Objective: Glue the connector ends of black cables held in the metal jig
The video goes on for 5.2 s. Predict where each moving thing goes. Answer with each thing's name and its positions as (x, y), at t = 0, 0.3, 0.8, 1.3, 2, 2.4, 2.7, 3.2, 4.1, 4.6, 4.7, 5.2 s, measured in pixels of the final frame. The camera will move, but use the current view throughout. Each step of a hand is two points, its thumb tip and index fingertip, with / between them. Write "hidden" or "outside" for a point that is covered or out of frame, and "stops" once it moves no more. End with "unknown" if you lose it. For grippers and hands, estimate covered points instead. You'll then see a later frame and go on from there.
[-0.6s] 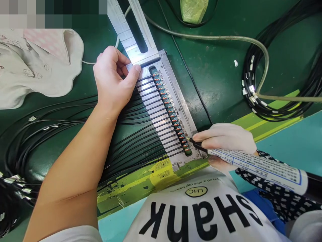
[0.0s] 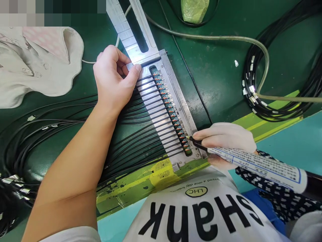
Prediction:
glue syringe with printed label: (257, 164) (256, 165) (260, 166) (260, 166) (272, 180) (259, 178) (258, 176) (262, 179) (259, 174) (266, 186) (262, 183) (264, 185)
right hand: (205, 155)/(202, 147) (205, 156)/(203, 150) (208, 160)/(205, 151) (208, 158)/(205, 150) (215, 169)/(210, 158) (207, 166)/(204, 155) (208, 166)/(205, 156) (209, 166)/(205, 158) (206, 165)/(205, 155) (215, 171)/(210, 162) (212, 170)/(208, 161) (215, 171)/(209, 163)

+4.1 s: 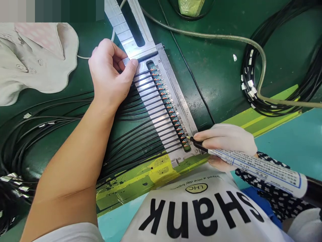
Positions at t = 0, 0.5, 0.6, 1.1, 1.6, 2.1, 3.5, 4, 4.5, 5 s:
glue syringe with printed label: (257, 167) (263, 178) (259, 176) (262, 177) (262, 177) (260, 174) (263, 181) stops
right hand: (204, 160)/(203, 149) (213, 165)/(208, 157) (210, 164)/(206, 156) (213, 165)/(207, 157) (212, 165)/(207, 157) (209, 164)/(205, 154) (214, 170)/(209, 161) (216, 168)/(210, 162) (212, 170)/(208, 158) (212, 171)/(208, 160)

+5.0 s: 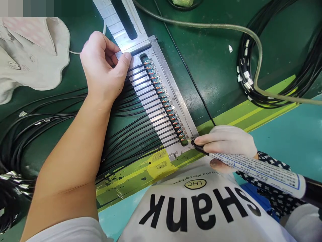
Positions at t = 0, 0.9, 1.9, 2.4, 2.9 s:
glue syringe with printed label: (257, 169) (257, 168) (279, 174) outside hidden
hinged metal jig: (154, 85) (155, 85) (157, 88) (154, 118) (154, 118)
yellowish tape-wrapped block: (183, 2) (183, 2) (183, 2) outside (165, 34)
left hand: (136, 58)/(118, 53) (138, 60)/(119, 53) (131, 59)/(122, 57) outside unknown
right hand: (208, 162)/(203, 152) (209, 164)/(203, 151) (220, 166)/(214, 157) unknown

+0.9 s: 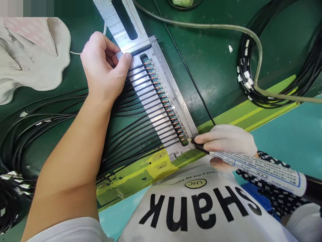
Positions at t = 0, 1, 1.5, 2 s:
glue syringe with printed label: (257, 167) (279, 174) outside hidden
hinged metal jig: (154, 85) (157, 88) (154, 118) (154, 118)
yellowish tape-wrapped block: (183, 2) (183, 2) outside (164, 36)
left hand: (138, 60)/(119, 54) (131, 60)/(123, 57) outside unknown
right hand: (209, 163)/(203, 151) (220, 166)/(214, 157) unknown

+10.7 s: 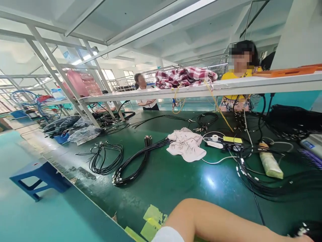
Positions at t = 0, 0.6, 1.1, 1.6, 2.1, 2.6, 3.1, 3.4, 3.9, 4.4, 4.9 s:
bundle of black cables: hidden (226, 231) (155, 188) (159, 198) (166, 179) (166, 179) (166, 179) (170, 192) (174, 189) (169, 187) (166, 190)

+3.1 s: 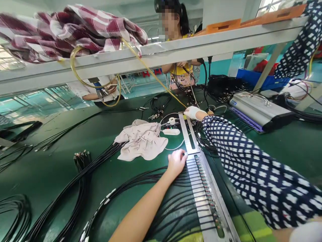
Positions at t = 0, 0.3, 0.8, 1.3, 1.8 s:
bundle of black cables: (128, 195) (138, 213) (139, 211) (134, 209) (132, 215)
left hand: (186, 157)/(186, 155) (165, 188)/(166, 170) (170, 181)/(161, 182) (159, 174)/(150, 181) outside/(170, 217)
right hand: (181, 114)/(182, 110) (201, 153)/(197, 151) (206, 160)/(201, 155) (207, 160)/(201, 152) (207, 160)/(201, 152)

